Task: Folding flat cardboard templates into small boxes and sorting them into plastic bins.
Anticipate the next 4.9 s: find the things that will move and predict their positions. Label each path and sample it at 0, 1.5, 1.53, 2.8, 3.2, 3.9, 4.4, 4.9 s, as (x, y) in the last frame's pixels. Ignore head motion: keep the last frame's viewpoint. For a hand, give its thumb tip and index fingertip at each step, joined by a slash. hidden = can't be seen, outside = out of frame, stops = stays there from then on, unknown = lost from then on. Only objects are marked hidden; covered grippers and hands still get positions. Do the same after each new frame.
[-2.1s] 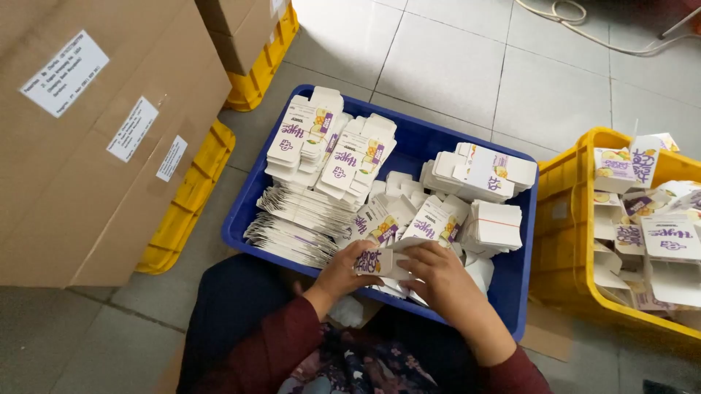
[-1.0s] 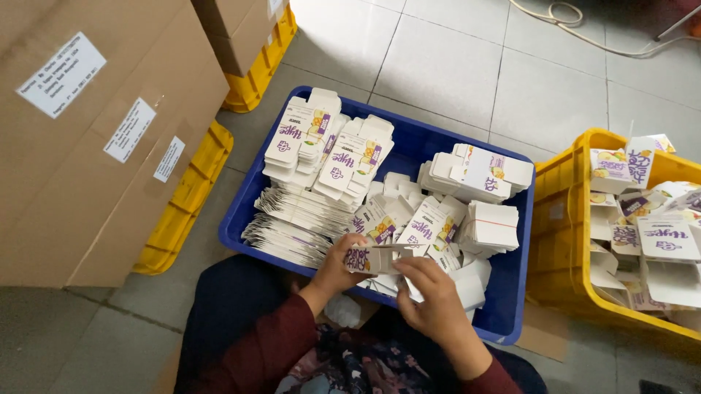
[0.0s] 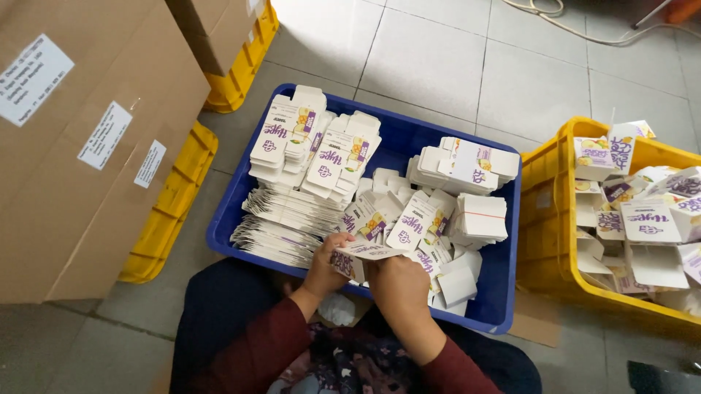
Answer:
white and purple printed carton: (360, 260) (364, 257) (364, 257) (367, 240) (388, 253) (631, 244) (633, 242) (631, 249)
left hand: (361, 270)/(346, 246) (367, 263)/(344, 248) (367, 264)/(345, 247) (375, 268)/(352, 238) (370, 287)/(364, 238) (367, 276)/(363, 238) stops
right hand: (370, 260)/(385, 268) (370, 260)/(380, 263) (372, 261)/(384, 257) (387, 282)/(415, 233) (379, 290)/(390, 264) (622, 266)/(645, 272) (625, 250)/(640, 239) (376, 233)/(383, 219)

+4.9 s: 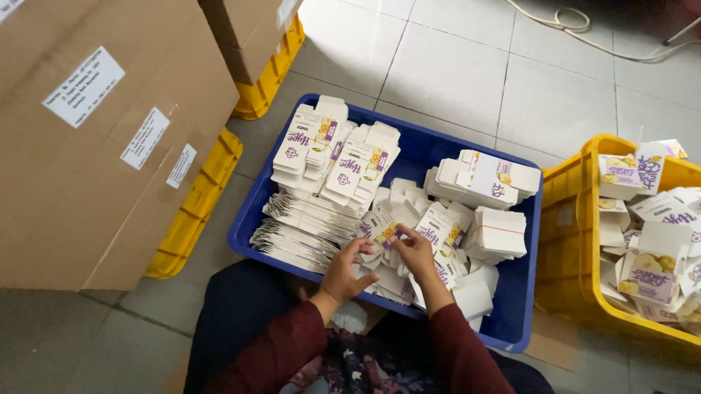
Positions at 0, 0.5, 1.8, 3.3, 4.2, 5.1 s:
white and purple printed carton: (380, 233) (388, 262) (373, 274) (369, 278) (368, 278) (390, 245)
left hand: (385, 279)/(375, 243) (376, 266)/(373, 229) (374, 260)/(371, 228) (369, 259)/(367, 227) (367, 257)/(366, 232) (378, 276)/(366, 223)
right hand: (390, 240)/(397, 226) (417, 244)/(426, 228) (390, 226)/(384, 221) (379, 252)/(380, 233) (377, 254)/(388, 239) (392, 268)/(398, 246)

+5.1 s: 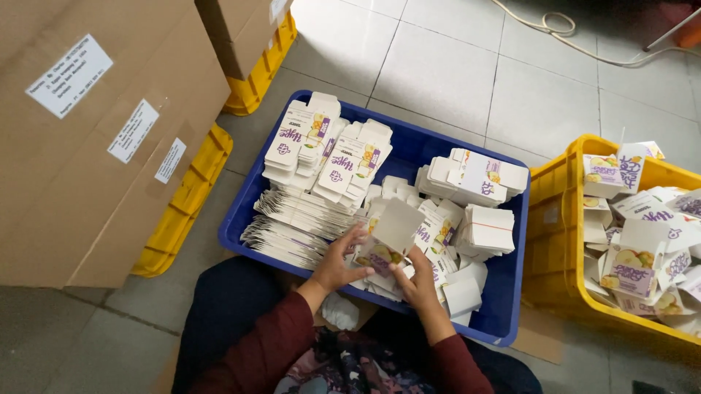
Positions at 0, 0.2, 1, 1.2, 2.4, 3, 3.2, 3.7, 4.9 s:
white and purple printed carton: (387, 243) (360, 226) (351, 224) (354, 226) (371, 238) (376, 248) (374, 252) (378, 256) (374, 248)
plain white cardboard insert: (462, 295) (462, 295) (450, 267) (422, 263) (439, 259) (440, 270) (427, 261) (416, 266) hidden
left hand: (374, 275)/(362, 223) (368, 250)/(359, 231) (362, 249)/(352, 230) (366, 251)/(354, 230) (376, 256)/(357, 229) (375, 265)/(364, 234) (375, 271)/(369, 239) (378, 274)/(375, 242) (378, 266)/(366, 236)
right hand: (388, 267)/(393, 246) (407, 263)/(414, 243) (431, 279)/(467, 262) (407, 273)/(445, 254) (429, 268)/(447, 250) (438, 287)/(453, 262) (429, 277)/(431, 254) (422, 287)/(413, 262) (402, 263)/(389, 254)

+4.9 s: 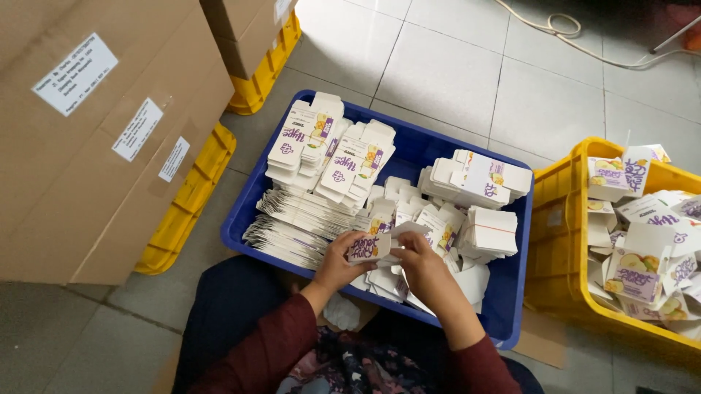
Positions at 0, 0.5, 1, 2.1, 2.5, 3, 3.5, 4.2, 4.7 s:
right hand: (403, 263)/(391, 254) (403, 264)/(392, 255) (402, 262)/(388, 245) (390, 263)/(400, 261) (388, 262)/(398, 262) (384, 252)/(397, 250) (392, 256)/(397, 260) (396, 266)/(399, 265) (407, 251)/(409, 252)

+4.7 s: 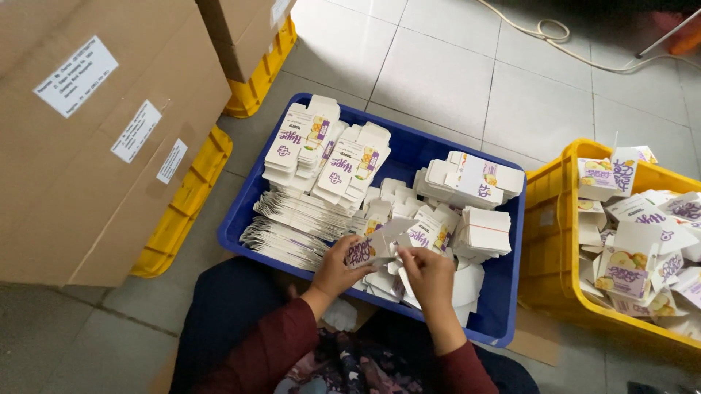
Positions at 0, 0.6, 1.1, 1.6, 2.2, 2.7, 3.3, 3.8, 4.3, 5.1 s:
white and purple printed carton: (375, 247) (383, 241) (618, 275) (648, 245) (693, 199) stops
white and purple printed carton: (428, 230) (428, 230) (428, 230) (428, 230) (428, 230) (428, 230) (417, 239) (404, 239) (392, 270) (374, 268)
left hand: (379, 269)/(361, 239) (372, 269)/(365, 234) (367, 256)/(362, 225) (365, 258)/(363, 231) (368, 260)/(364, 233) (367, 259)/(367, 234) (369, 262)/(368, 236) (372, 265)/(369, 241) (363, 262)/(374, 248) (373, 272)/(370, 228)
right hand: (403, 251)/(404, 252) (375, 278)/(407, 235) (607, 308)/(612, 289) unknown

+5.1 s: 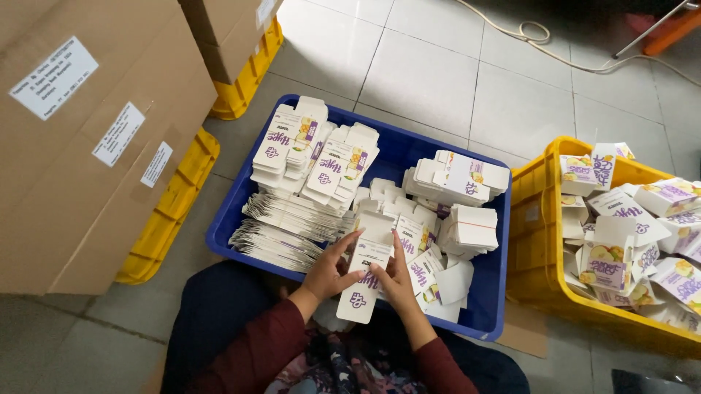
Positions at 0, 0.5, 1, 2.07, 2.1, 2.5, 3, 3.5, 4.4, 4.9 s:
white and purple printed carton: (366, 271) (377, 280) (400, 308) (401, 331) (401, 332) (398, 340) (394, 342) (390, 345) (401, 353) (398, 350)
left hand: (364, 274)/(361, 230) (377, 290)/(374, 240) (377, 305)/(379, 277) (384, 315)/(388, 265) (384, 316)/(391, 267) (386, 322)/(401, 278) (384, 320)/(399, 276) (380, 318)/(395, 276) (389, 330)/(402, 281) (388, 327)/(404, 282)
right hand: (374, 267)/(399, 231) (389, 273)/(408, 236) (403, 311)/(409, 275) (421, 300)/(413, 284) (422, 300)/(413, 285) (427, 300)/(416, 285) (422, 306)/(413, 287) (408, 314)/(404, 290) (400, 320)/(398, 294) (399, 314)/(399, 294)

